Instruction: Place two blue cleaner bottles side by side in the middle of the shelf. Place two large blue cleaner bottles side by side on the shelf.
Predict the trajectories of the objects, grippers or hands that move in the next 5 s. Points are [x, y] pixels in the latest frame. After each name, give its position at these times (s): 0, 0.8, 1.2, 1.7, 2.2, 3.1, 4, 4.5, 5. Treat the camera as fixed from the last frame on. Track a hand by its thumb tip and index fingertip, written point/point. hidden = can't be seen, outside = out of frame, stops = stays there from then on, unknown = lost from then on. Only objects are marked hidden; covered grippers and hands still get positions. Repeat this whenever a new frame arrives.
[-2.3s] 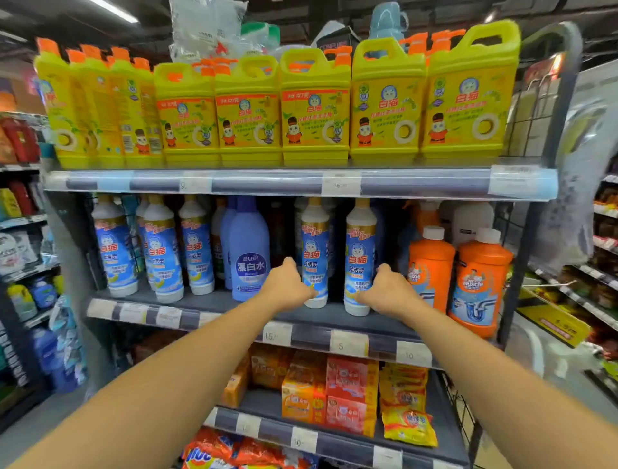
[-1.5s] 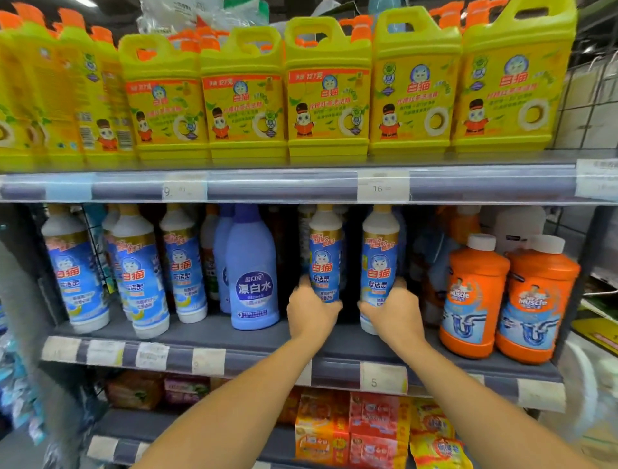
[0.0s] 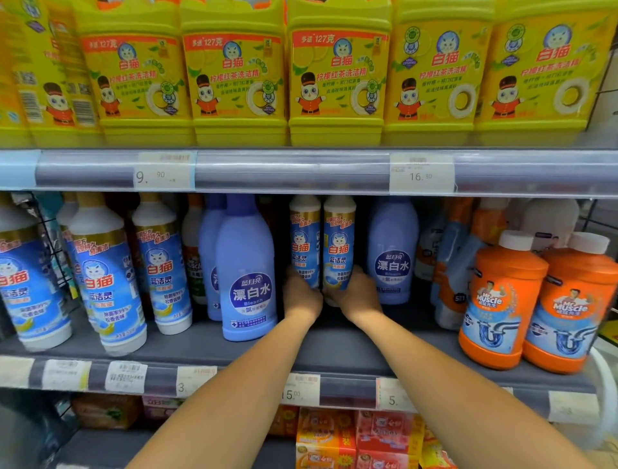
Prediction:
large blue bleach bottle: [245, 271] [245, 271] [245, 271] [256, 268] [335, 272] [395, 262] [421, 256] hidden hidden
large blue bleach bottle: [210, 259] [210, 259] [210, 259] [218, 257] [235, 257] [243, 260] [384, 272] [402, 279] [403, 277]
left hand: [314, 284]/[301, 267] [316, 323]/[311, 307] [205, 313]/[204, 304] [217, 297]/[211, 276] [246, 283]/[226, 274] [261, 295]/[242, 275] [402, 325]/[383, 291] [414, 338]/[396, 301] [405, 342]/[393, 307]
right hand: [324, 290]/[341, 273] [326, 294]/[334, 296] [226, 298]/[275, 263] [222, 296]/[274, 281] [303, 297]/[361, 286] [360, 284]/[418, 279] [429, 408]/[441, 369] stops

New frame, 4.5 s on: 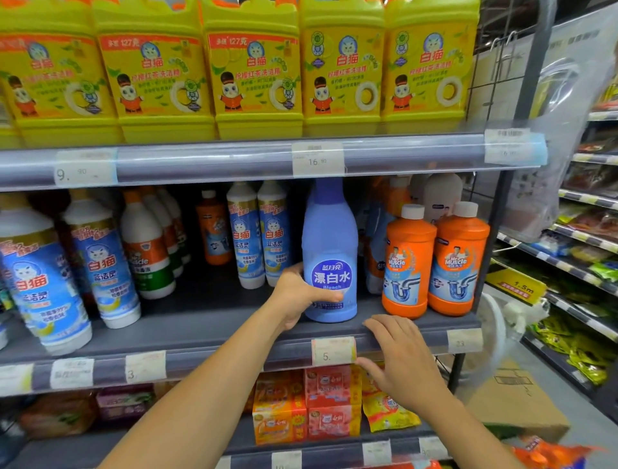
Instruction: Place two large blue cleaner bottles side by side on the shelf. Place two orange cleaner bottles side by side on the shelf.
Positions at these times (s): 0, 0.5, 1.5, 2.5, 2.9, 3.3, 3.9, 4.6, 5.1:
orange drain cleaner bottle: [408, 262] [408, 262] [408, 262] [409, 263] [294, 282] [172, 293] [136, 289] [122, 279] [129, 274]
orange drain cleaner bottle: [459, 260] [459, 260] [459, 260] [476, 255] [383, 274] [269, 272] [210, 250] [197, 239] [201, 237]
left hand: [341, 302]/[327, 274] [335, 306]/[325, 278] [440, 304]/[414, 264] [437, 294]/[394, 255] [322, 324]/[287, 283] [208, 332]/[169, 292] [171, 323]/[139, 285] [156, 310]/[128, 275] [163, 304]/[136, 273]
right hand: [357, 361]/[367, 327] [356, 359]/[366, 324] [450, 283]/[497, 249] [440, 275]/[475, 240] [344, 306]/[371, 259] [241, 304]/[266, 258] [188, 259]/[214, 244] [186, 260]/[204, 241] [190, 263]/[222, 247]

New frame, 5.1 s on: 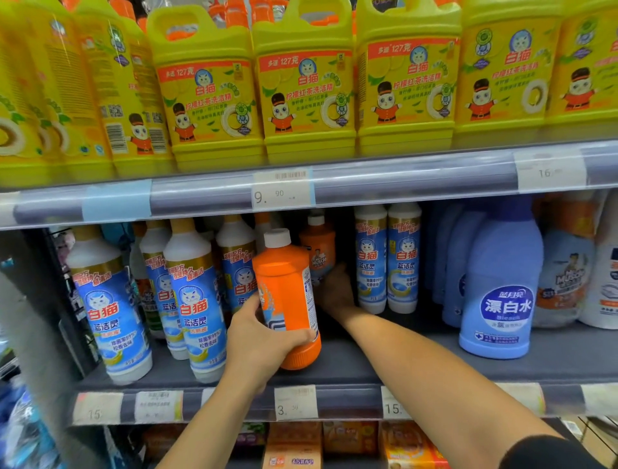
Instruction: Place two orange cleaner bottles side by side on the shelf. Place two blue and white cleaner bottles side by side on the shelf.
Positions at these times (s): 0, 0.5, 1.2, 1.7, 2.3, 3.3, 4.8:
orange drain cleaner bottle: [287, 301] [311, 285] [317, 281] stops
orange drain cleaner bottle: [318, 257] [327, 235] [327, 235] [327, 235] hidden hidden hidden
blue and white cleaner bottle: [196, 302] [196, 302] [196, 302] [196, 302] [196, 302] [202, 292] [361, 276]
blue and white cleaner bottle: [240, 269] [240, 269] [240, 269] [240, 269] [240, 269] [250, 280] [410, 265]
left hand: [315, 334]/[284, 298] [335, 311]/[299, 282] [340, 315]/[312, 295] [344, 305]/[304, 290] [286, 348]/[268, 330] [233, 327]/[190, 320] [387, 311]/[353, 288]
right hand: [304, 284]/[331, 267] [348, 320]/[353, 307] [377, 384]/[373, 332] [376, 382]/[373, 331] [322, 345]/[323, 314] [229, 313]/[259, 288] [392, 291]/[417, 273]

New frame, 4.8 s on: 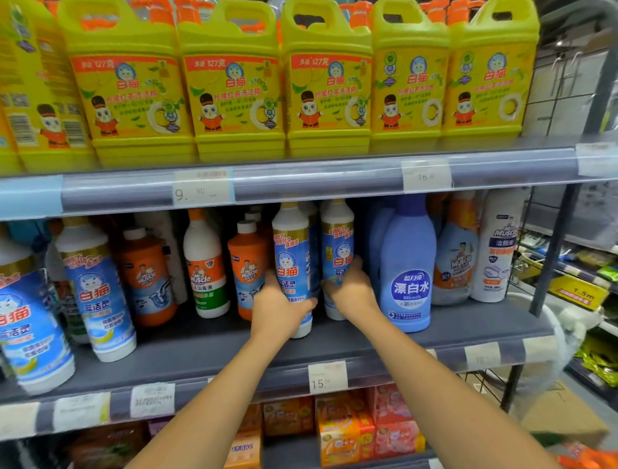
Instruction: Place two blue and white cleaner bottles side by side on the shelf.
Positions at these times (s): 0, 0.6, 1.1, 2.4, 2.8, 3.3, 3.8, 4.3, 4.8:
blue and white cleaner bottle: [293, 269] [300, 264] [303, 260] stops
blue and white cleaner bottle: [24, 314] [24, 314] [24, 314] [24, 314] [24, 314] [24, 314] [15, 301] [27, 306] [84, 299]
blue and white cleaner bottle: [98, 290] [98, 290] [98, 290] [98, 290] [98, 290] [98, 290] [92, 287] [121, 290] [232, 277]
left hand: [316, 299]/[287, 280] [318, 308]/[293, 286] [320, 305]/[299, 280] [320, 304]/[297, 283] [251, 351]/[241, 320] [71, 397]/[67, 365] [54, 348]/[0, 321] [63, 329]/[18, 312] [122, 317]/[89, 298]
right hand: [324, 281]/[346, 264] [327, 297]/[347, 284] [327, 294]/[343, 283] [325, 299]/[337, 290] [262, 332]/[274, 301] [133, 357]/[146, 317] [69, 316]/[113, 297] [97, 312]/[133, 300] [210, 295]/[244, 280]

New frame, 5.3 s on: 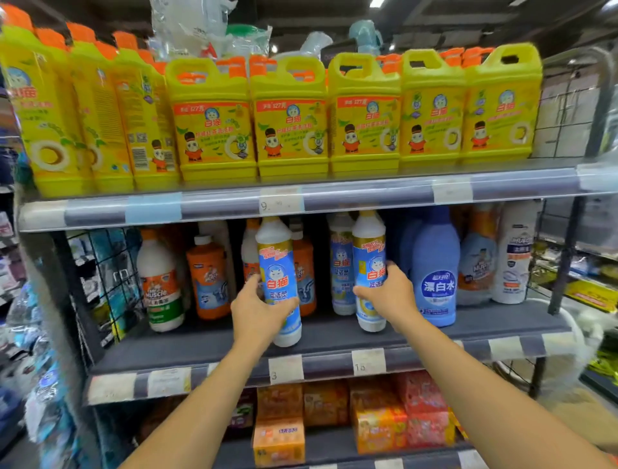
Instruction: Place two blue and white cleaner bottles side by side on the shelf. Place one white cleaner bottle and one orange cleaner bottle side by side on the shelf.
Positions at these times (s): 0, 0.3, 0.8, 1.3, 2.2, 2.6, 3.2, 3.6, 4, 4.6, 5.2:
blue and white cleaner bottle: [278, 280] [319, 278] [348, 274] stops
blue and white cleaner bottle: [370, 271] [380, 271] stops
white bottle with orange cap and green label: [160, 280] [160, 280] [160, 280] [160, 280] [160, 280] [160, 280] [160, 280] [160, 280] [155, 278] [158, 279] [233, 274]
orange drain cleaner bottle: [209, 278] [209, 278] [209, 278] [209, 278] [209, 278] [209, 278] [209, 278] [209, 278] [210, 276] [229, 275] [295, 282]
left hand: [297, 300]/[276, 282] [337, 299]/[317, 279] [366, 293]/[341, 275] [366, 315]/[343, 288] [366, 311]/[349, 290] [335, 339]/[320, 316] [190, 346]/[179, 325] [178, 320]/[149, 315] [177, 293]/[151, 279] [183, 293]/[165, 284] [256, 295]/[238, 275]
right hand: [353, 290]/[373, 271] [365, 289]/[382, 272] [368, 296]/[382, 277] [371, 312]/[383, 294] [370, 309]/[383, 292] [358, 323]/[364, 304] [231, 334]/[237, 299] [190, 304]/[212, 281] [188, 292]/[228, 276] [215, 291]/[236, 279] [277, 295]/[309, 283]

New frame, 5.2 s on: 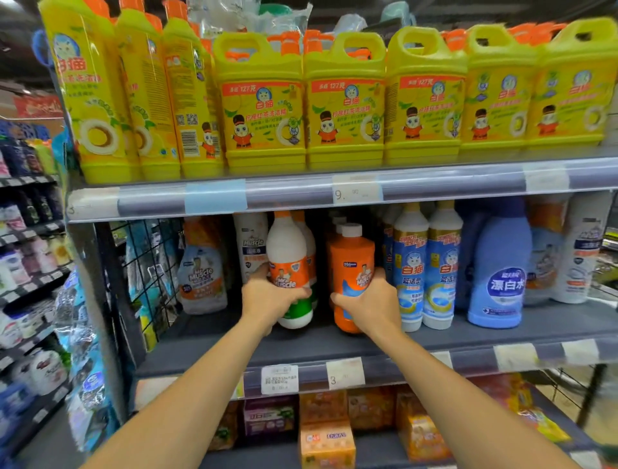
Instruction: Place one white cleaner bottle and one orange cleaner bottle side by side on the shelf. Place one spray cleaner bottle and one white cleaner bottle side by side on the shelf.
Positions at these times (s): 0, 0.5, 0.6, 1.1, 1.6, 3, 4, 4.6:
white bottle with orange cap and green label: [289, 270] [306, 279] [307, 279] [310, 278] [312, 277] [399, 292] hidden hidden
spray cleaner bottle with orange neck: [544, 251] [544, 251] [544, 251] [544, 251] [544, 251] [544, 251] [529, 253] [546, 259]
left hand: [309, 292]/[287, 271] [328, 303]/[303, 284] [328, 307]/[301, 284] [332, 328]/[306, 296] [330, 336]/[307, 315] outside [553, 278]/[512, 267] [572, 282]/[535, 271]
right hand: [331, 292]/[362, 279] [331, 317]/[361, 291] [335, 324]/[361, 296] [337, 327]/[363, 304] [345, 331]/[366, 305] outside [558, 271]/[572, 257] [573, 277]/[587, 259]

